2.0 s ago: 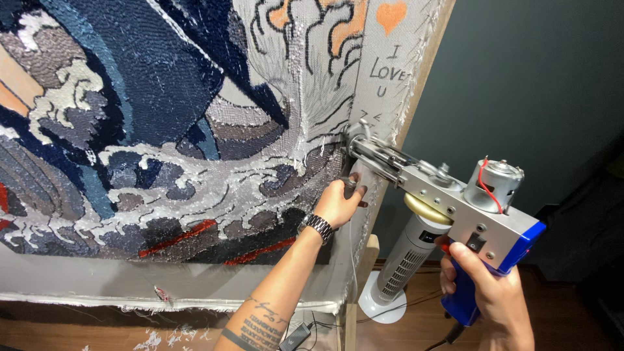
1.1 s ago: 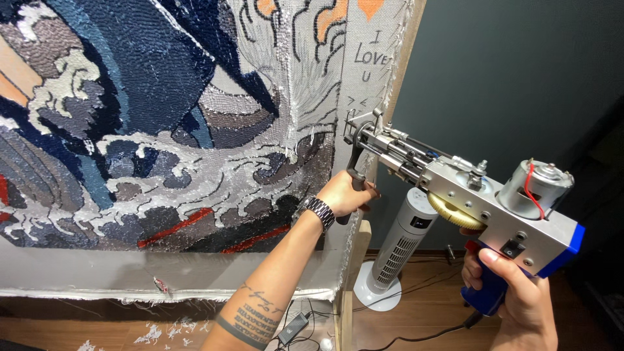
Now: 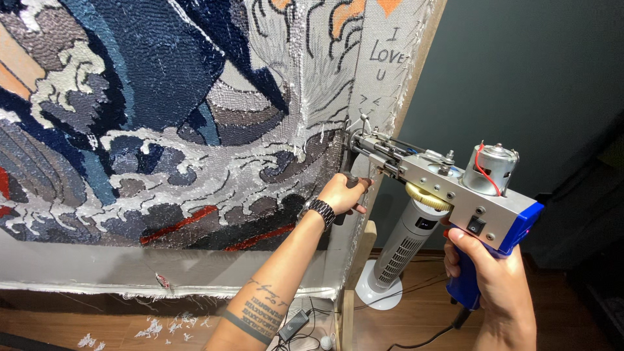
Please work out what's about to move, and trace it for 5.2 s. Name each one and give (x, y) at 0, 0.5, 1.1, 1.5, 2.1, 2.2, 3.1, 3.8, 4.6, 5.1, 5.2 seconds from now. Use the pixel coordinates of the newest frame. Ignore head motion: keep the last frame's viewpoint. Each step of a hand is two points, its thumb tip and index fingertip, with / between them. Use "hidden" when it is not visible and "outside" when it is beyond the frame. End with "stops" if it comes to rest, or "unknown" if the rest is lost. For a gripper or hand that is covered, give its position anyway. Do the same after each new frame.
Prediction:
silver and blue tufting gun: (456, 196) (444, 191) (443, 193) (447, 191) (457, 199) (463, 202) (485, 210) (464, 202) (442, 196) (449, 194) (451, 191)
left hand: (370, 180)/(366, 195) (364, 174)/(363, 190) (363, 170)/(363, 177) (365, 165)/(367, 168) (373, 170)/(376, 175) (376, 176)/(384, 182) (375, 195)/(372, 204) (371, 191)/(373, 196) (365, 179)/(364, 187) (358, 180)/(365, 169) (358, 178)/(364, 165)
right hand: (451, 231)/(458, 228) (435, 223)/(441, 223) (433, 224)/(438, 236) (438, 222)/(439, 221) (452, 234)/(454, 227) (461, 240)/(461, 228) (488, 250)/(487, 239) (462, 237)/(465, 230) (435, 228)/(440, 241) (445, 226)/(443, 225) (445, 224)/(448, 223)

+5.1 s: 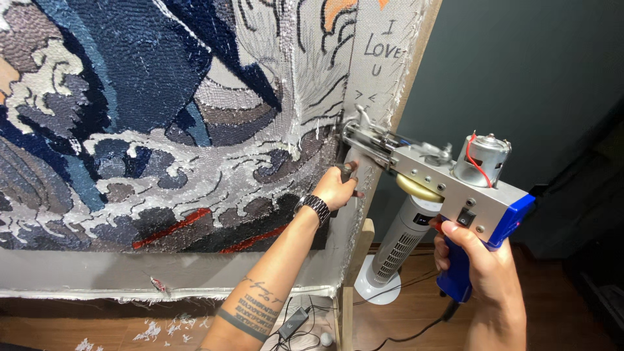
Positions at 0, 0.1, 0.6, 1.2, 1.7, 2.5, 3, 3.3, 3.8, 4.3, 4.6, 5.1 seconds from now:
silver and blue tufting gun: (449, 190) (450, 187) (455, 187) (497, 205) (490, 205) (467, 199) (452, 191) (440, 190) (446, 189) (452, 185) (460, 192) (473, 201)
left hand: (354, 177)/(362, 165) (355, 175)/(361, 162) (366, 167)/(368, 162) (378, 174)/(386, 179) (373, 186)/(379, 196) (366, 190)/(361, 200) (363, 183)/(355, 193) (357, 179)/(352, 188) (353, 178)/(348, 191) (357, 171)/(352, 183) (366, 171)/(373, 177) (378, 171)/(387, 175)
right hand: (445, 224)/(443, 223) (446, 222)/(448, 221) (453, 224)/(460, 215) (507, 253)/(491, 219) (501, 254)/(489, 221) (474, 241)/(469, 213) (452, 229)/(455, 216) (439, 229)/(443, 222) (445, 226)/(444, 219) (450, 223)/(448, 222) (463, 232)/(457, 214) (479, 248)/(468, 220)

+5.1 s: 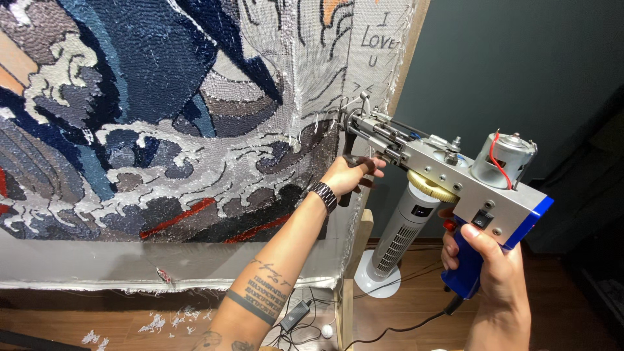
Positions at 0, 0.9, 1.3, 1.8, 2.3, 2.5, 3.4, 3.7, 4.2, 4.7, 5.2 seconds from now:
silver and blue tufting gun: (464, 187) (475, 193) (466, 191) (457, 184) (444, 177) (432, 173) (441, 170) (443, 176) (472, 192) (478, 188) (471, 190)
left hand: (375, 161)/(384, 166) (372, 176)/(370, 179) (364, 185)/(367, 190) (368, 181)/(360, 184) (360, 171)/(356, 181) (356, 168)/(353, 175) (354, 163)/(345, 172) (356, 163)/(350, 159) (378, 164)/(380, 169) (369, 166)/(374, 173) (361, 164)/(357, 181)
right hand: (467, 227)/(458, 203) (481, 235)/(469, 217) (472, 231)/(462, 216) (458, 221)/(453, 208) (441, 213)/(444, 206) (427, 209)/(433, 209) (436, 206)/(437, 202) (438, 211)/(443, 204) (475, 233)/(467, 205) (484, 235)/(466, 202) (479, 234)/(461, 200)

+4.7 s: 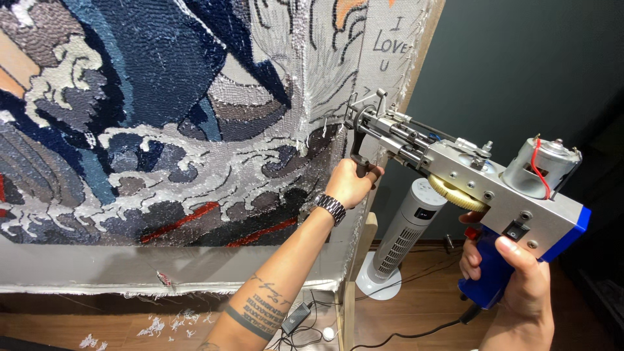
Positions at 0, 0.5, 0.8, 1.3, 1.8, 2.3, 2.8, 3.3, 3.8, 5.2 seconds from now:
silver and blue tufting gun: (491, 194) (485, 196) (480, 213) (465, 216) (468, 214) (461, 189) (443, 175) (425, 168) (410, 172) (438, 191)
left hand: (378, 170)/(383, 177) (371, 168)/(366, 185) (378, 188)/(363, 210) (358, 198)/(367, 200) (364, 195)/(352, 214) (356, 178)/(362, 188) (347, 172)/(356, 182) (343, 163)/(349, 175) (337, 162)/(343, 173) (349, 167)/(352, 175)
right hand: (501, 243)/(480, 208) (496, 241)/(475, 207) (491, 254)/(463, 229) (461, 254)/(444, 249) (452, 247)/(459, 247) (449, 224)/(451, 213) (431, 211)/(439, 211) (415, 207)/(423, 208) (402, 212)/(414, 227) (427, 227)/(423, 219)

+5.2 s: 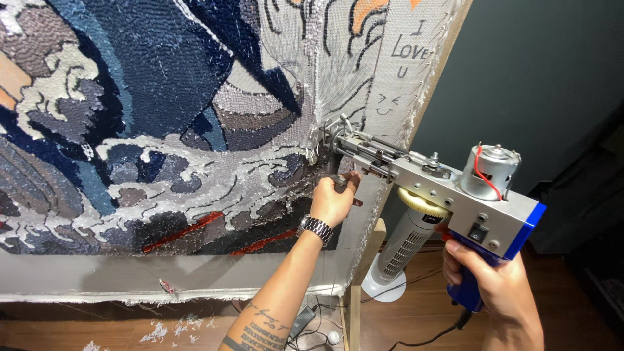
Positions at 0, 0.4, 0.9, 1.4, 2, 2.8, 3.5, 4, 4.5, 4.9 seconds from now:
silver and blue tufting gun: (456, 202) (446, 193) (438, 187) (438, 181) (442, 170) (454, 184) (450, 182) (444, 172) stops
left hand: (359, 175)/(361, 183) (350, 175)/(354, 189) (342, 172)/(341, 185) (343, 163)/(341, 183) (344, 149)/(343, 169) (352, 163)/(358, 165) (358, 157)/(361, 159) (357, 150)/(356, 165) (357, 153)/(360, 158) (353, 154)/(360, 158)
right hand: (447, 243)/(441, 233) (437, 235)/(429, 230) (427, 227)/(423, 229) (429, 221)/(424, 221) (430, 211)/(428, 210) (444, 223)/(449, 221) (441, 224)/(433, 212) (432, 214)/(429, 207) (432, 215)/(425, 209) (432, 213)/(432, 212)

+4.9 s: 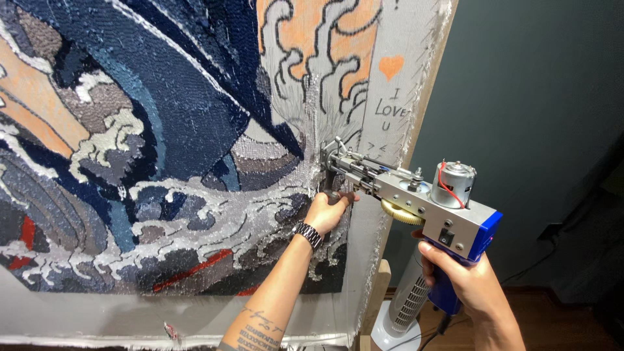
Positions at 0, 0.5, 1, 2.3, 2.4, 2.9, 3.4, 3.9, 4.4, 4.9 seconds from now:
silver and blue tufting gun: (431, 210) (467, 230) (462, 235) (420, 218) (419, 220) (435, 227) (423, 230) (421, 224) stops
left hand: (351, 194)/(358, 198) (366, 212)/(372, 218) (365, 222)/(371, 231) (349, 205)/(355, 213) (349, 205)/(354, 212) (352, 214)/(359, 216) (350, 207)/(355, 214) (340, 208)/(339, 224) (338, 207)/(333, 225) (339, 207)/(331, 226)
right hand: (422, 246)/(423, 246) (464, 270)/(468, 285) (462, 274)/(464, 280) (417, 258)/(423, 262) (416, 261)/(421, 260) (433, 266)/(434, 265) (422, 272)/(429, 266) (418, 266)/(424, 264) (416, 258)/(409, 257) (420, 260)/(410, 254)

